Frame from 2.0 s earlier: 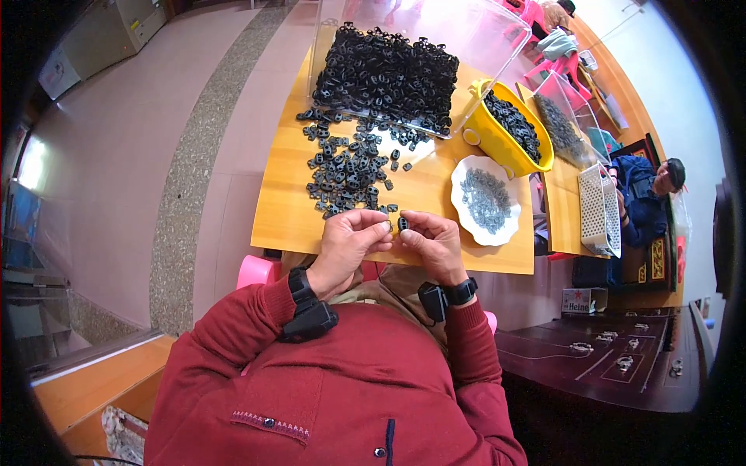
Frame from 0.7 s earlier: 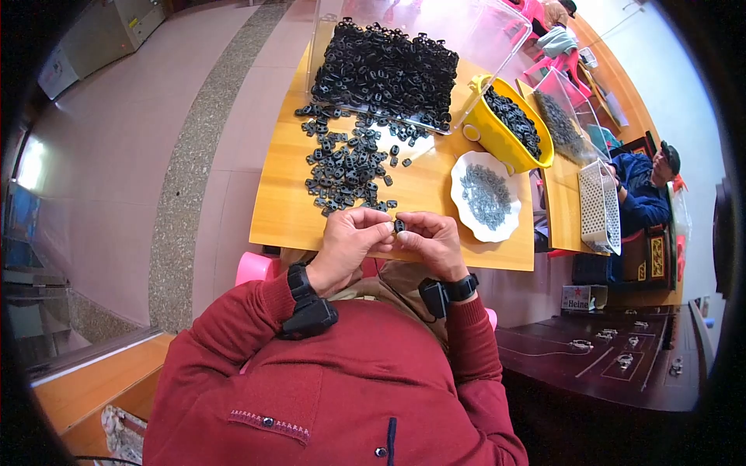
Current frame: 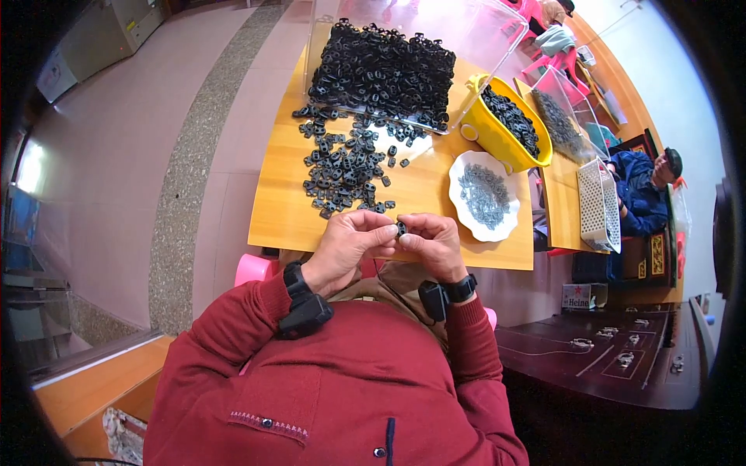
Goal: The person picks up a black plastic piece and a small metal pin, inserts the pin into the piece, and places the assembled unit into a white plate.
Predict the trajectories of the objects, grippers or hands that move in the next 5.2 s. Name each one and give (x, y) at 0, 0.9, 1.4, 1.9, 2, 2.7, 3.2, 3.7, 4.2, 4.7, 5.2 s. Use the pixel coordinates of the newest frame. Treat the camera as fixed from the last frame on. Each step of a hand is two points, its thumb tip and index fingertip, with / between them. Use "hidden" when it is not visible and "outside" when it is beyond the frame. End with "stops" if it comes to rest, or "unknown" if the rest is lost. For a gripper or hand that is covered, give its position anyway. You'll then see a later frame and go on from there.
small black plastic insert: (389, 204) (389, 204) (389, 204) (389, 204) (389, 204) (390, 204) (393, 214) (396, 225) (401, 231) stops
left hand: (390, 228)/(392, 224) (392, 226)/(395, 227) (391, 226)/(393, 228) (391, 225)/(393, 226) (392, 225)/(394, 226) (404, 246)/(402, 251) (402, 241)/(401, 244) (393, 230)/(394, 224) (397, 238)/(398, 232) stops
right hand: (403, 237)/(399, 220) (405, 234)/(397, 217) (468, 192)/(463, 179) (498, 170)/(497, 165) (487, 189)/(486, 184) (399, 216)/(399, 201) (403, 214)/(404, 210) (404, 222)/(396, 230) (407, 232)/(399, 234) (433, 231)/(431, 219) (482, 203)/(484, 200)

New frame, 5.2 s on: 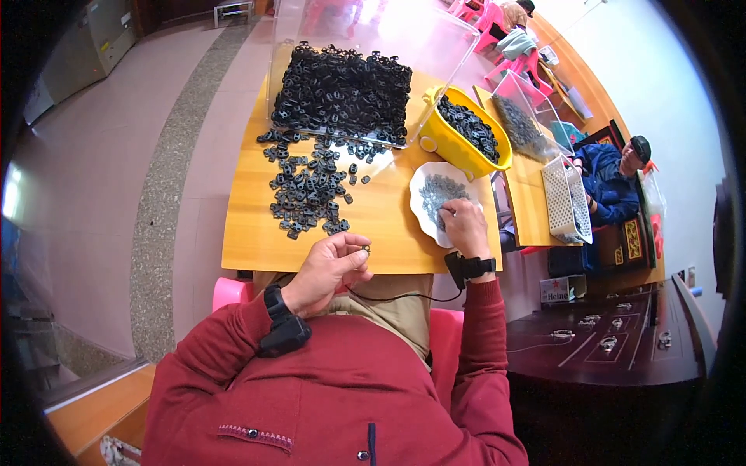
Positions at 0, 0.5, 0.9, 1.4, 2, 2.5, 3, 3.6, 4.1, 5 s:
small metal pin: hidden (443, 205) (374, 246) (370, 250) stops
right hand: (445, 212)/(447, 209) (444, 208)/(446, 205) (385, 245)/(379, 243) (378, 249)/(372, 246) (376, 252)/(371, 250) stops

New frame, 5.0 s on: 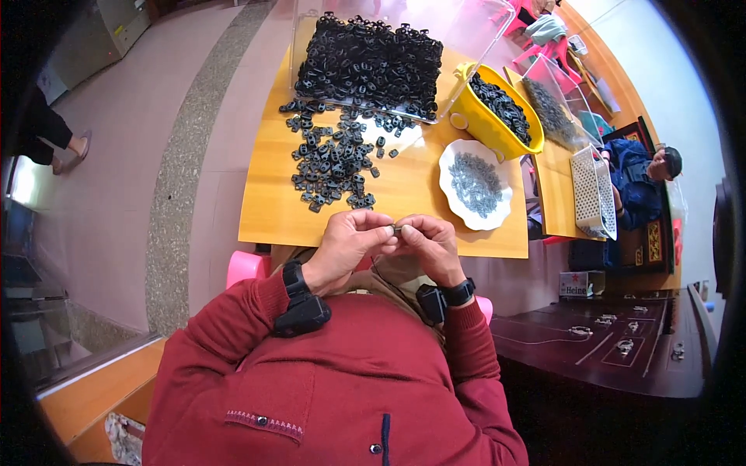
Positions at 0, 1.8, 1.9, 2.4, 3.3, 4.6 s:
small black plastic insert: (396, 230) (372, 215) stops
small metal pin: (397, 228) (377, 215) (378, 214) (376, 212) (375, 210) hidden
black oval plastic buckle piece: hidden hidden hidden (359, 180) (365, 180) (389, 209)
left hand: (389, 229)/(391, 223) (369, 216)/(370, 211) stops
right hand: (405, 229)/(398, 229) (384, 176)/(383, 171) (384, 176)/(383, 170) (365, 183)/(369, 176) (370, 186)/(371, 176) (396, 216)/(392, 203)

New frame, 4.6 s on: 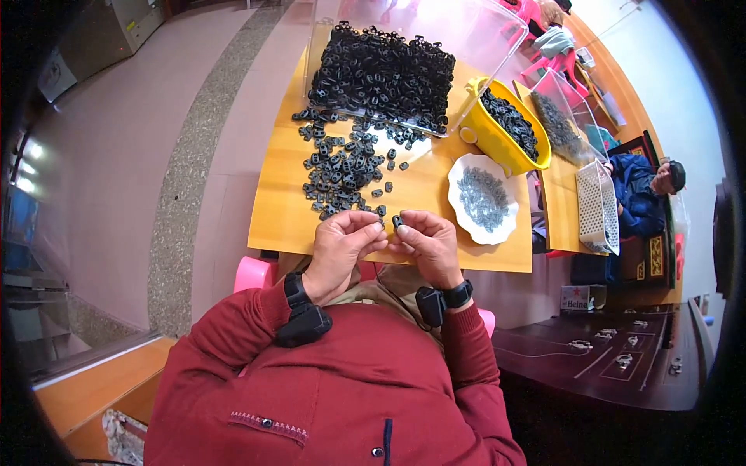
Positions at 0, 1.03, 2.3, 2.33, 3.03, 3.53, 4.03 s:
small black plastic insert: (381, 224) (383, 226) (386, 231) (386, 231) (394, 236) (396, 236) (403, 239)
black oval plastic buckle piece: (397, 221) (399, 222) (393, 230) (393, 230) (397, 235) (398, 236) (404, 238)
left hand: (376, 225)/(377, 220) (378, 226)/(379, 221) (383, 230)/(384, 226) (383, 230)/(384, 226) (387, 236)/(388, 232) (391, 239)/(394, 236) (393, 239)/(396, 238)
right hand: (404, 228)/(401, 215) (404, 228)/(399, 215) (400, 237)/(395, 220) (400, 237)/(394, 221) (401, 243)/(397, 226) (402, 246)/(398, 229) (409, 247)/(402, 230)

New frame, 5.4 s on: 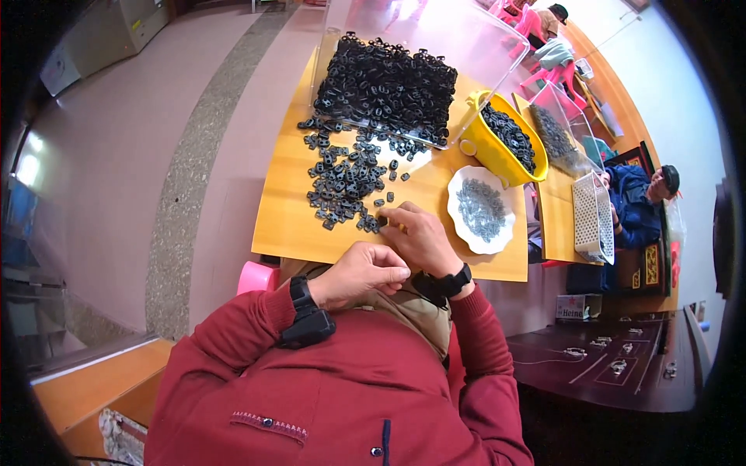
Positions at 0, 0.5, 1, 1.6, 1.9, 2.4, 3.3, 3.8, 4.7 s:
small black plastic insert: (381, 220) (404, 226) (397, 242) stops
left hand: (406, 271)/(405, 273) (395, 247)/(398, 244) (391, 244)/(394, 246) (394, 250)/(390, 250) (395, 254)/(391, 251) (394, 252)/(396, 244) (396, 247)/(400, 250) stops
right hand: (390, 230)/(387, 215) (407, 226)/(404, 223) (407, 247)/(401, 237) (470, 215)/(470, 213) (474, 213)/(474, 211) (481, 213)/(481, 211) (407, 247)/(405, 247) stops

